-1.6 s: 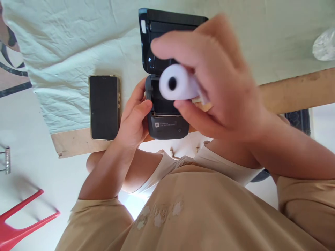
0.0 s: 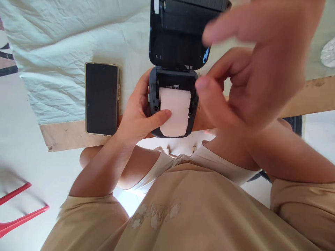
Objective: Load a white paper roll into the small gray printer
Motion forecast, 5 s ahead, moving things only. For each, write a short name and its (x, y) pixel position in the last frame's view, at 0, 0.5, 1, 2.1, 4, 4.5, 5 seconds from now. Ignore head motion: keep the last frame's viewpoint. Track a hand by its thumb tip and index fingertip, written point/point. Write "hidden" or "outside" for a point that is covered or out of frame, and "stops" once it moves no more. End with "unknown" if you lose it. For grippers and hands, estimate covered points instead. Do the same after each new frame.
small gray printer: (173, 101) (172, 96) (170, 98) (170, 100) (165, 96) (167, 97) (168, 98)
white paper roll with narrow core: (175, 106) (175, 115) (175, 122) (172, 134) (172, 98) (214, 68) (259, 36)
left hand: (162, 124)/(159, 71) (163, 126)/(160, 82) (165, 126)/(160, 85) (191, 74)/(176, 14) (145, 68)/(153, 49) (138, 86)/(151, 56) (141, 81)/(155, 58)

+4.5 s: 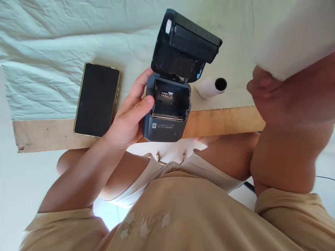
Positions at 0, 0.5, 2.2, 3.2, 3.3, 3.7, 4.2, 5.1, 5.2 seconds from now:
small gray printer: (167, 106) (168, 106) (166, 113) (167, 113) (166, 114) (167, 113) (167, 110) (171, 109) (172, 109)
white paper roll with wide black core: (211, 87) (211, 87) (185, 95) (176, 104) (178, 103) (173, 97) (168, 110) (172, 117) (171, 131)
white paper roll with narrow core: (207, 87) (243, 68) (244, 77) stops
left hand: (143, 93)/(156, 68) (145, 89)/(160, 71) (150, 94)/(156, 72) (145, 94)/(157, 79) (145, 91)/(157, 78) (150, 89)/(158, 78) (157, 107)/(162, 79) (163, 130)/(155, 76) (162, 130)/(153, 75)

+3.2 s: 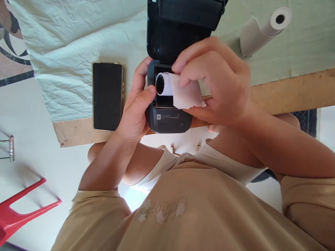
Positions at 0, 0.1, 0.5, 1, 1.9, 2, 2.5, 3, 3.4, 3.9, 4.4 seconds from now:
small gray printer: (170, 100) (169, 100) (169, 99) (168, 96) (173, 94) (174, 95) (176, 94) (174, 97) stops
white paper roll with wide black core: (176, 86) (177, 85) (174, 81) (169, 96) (175, 103) (176, 119) (177, 119) (176, 122) stops
left hand: (142, 80)/(154, 63) (141, 77)/(154, 61) (145, 73)/(156, 62) (156, 93)/(159, 61) (166, 117)/(152, 60) (166, 118)/(151, 60) (167, 118)/(153, 59) (165, 118)/(152, 60) (159, 124)/(152, 59) (158, 105)/(154, 59) (144, 84)/(157, 61)
right hand: (182, 84)/(177, 90) (180, 85)/(179, 87) (185, 80)/(180, 91) (175, 103)/(180, 109) (194, 74)/(178, 50) (190, 82)/(172, 64) (189, 89)/(168, 71) (203, 94)/(172, 71) (182, 104)/(167, 68) (177, 110)/(166, 69) (186, 84)/(169, 72)

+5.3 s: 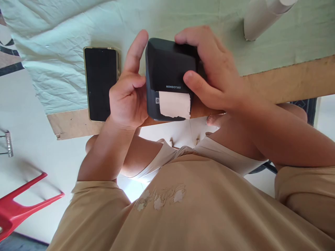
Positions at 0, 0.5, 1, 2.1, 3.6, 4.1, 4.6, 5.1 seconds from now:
small gray printer: (170, 79) (171, 80) (173, 79) (175, 84) (175, 83) (174, 84) (172, 89) (171, 89)
white paper roll with wide black core: (174, 104) (172, 99) (178, 76) hidden (241, 22) stops
white paper roll with narrow core: (267, 15) (267, 15) (267, 15) hidden hidden hidden hidden (180, 68)
left hand: (141, 79)/(136, 30) (137, 68)/(153, 41) (171, 87)/(167, 67) (162, 90)/(168, 76) (167, 88)/(169, 74) (164, 91)/(170, 73) (161, 90)/(169, 73) (165, 93)/(168, 73)
right hand: (181, 75)/(169, 48) (184, 86)/(182, 35) (184, 63)/(185, 56) unknown

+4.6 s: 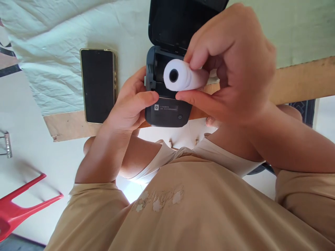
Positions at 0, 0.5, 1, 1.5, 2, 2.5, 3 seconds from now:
white paper roll with narrow core: hidden (174, 71) (172, 80) (174, 77) (175, 85) (195, 55) (199, 63)

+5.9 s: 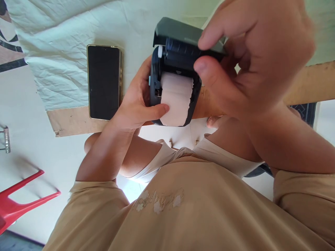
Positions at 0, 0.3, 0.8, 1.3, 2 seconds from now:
white paper roll with narrow core: (176, 92) (174, 107) (173, 110) (173, 112) (170, 113)
left hand: (168, 104)/(168, 60) (167, 101)/(162, 71) (168, 106)/(165, 58) (167, 106)/(165, 57) (167, 80)/(169, 64)

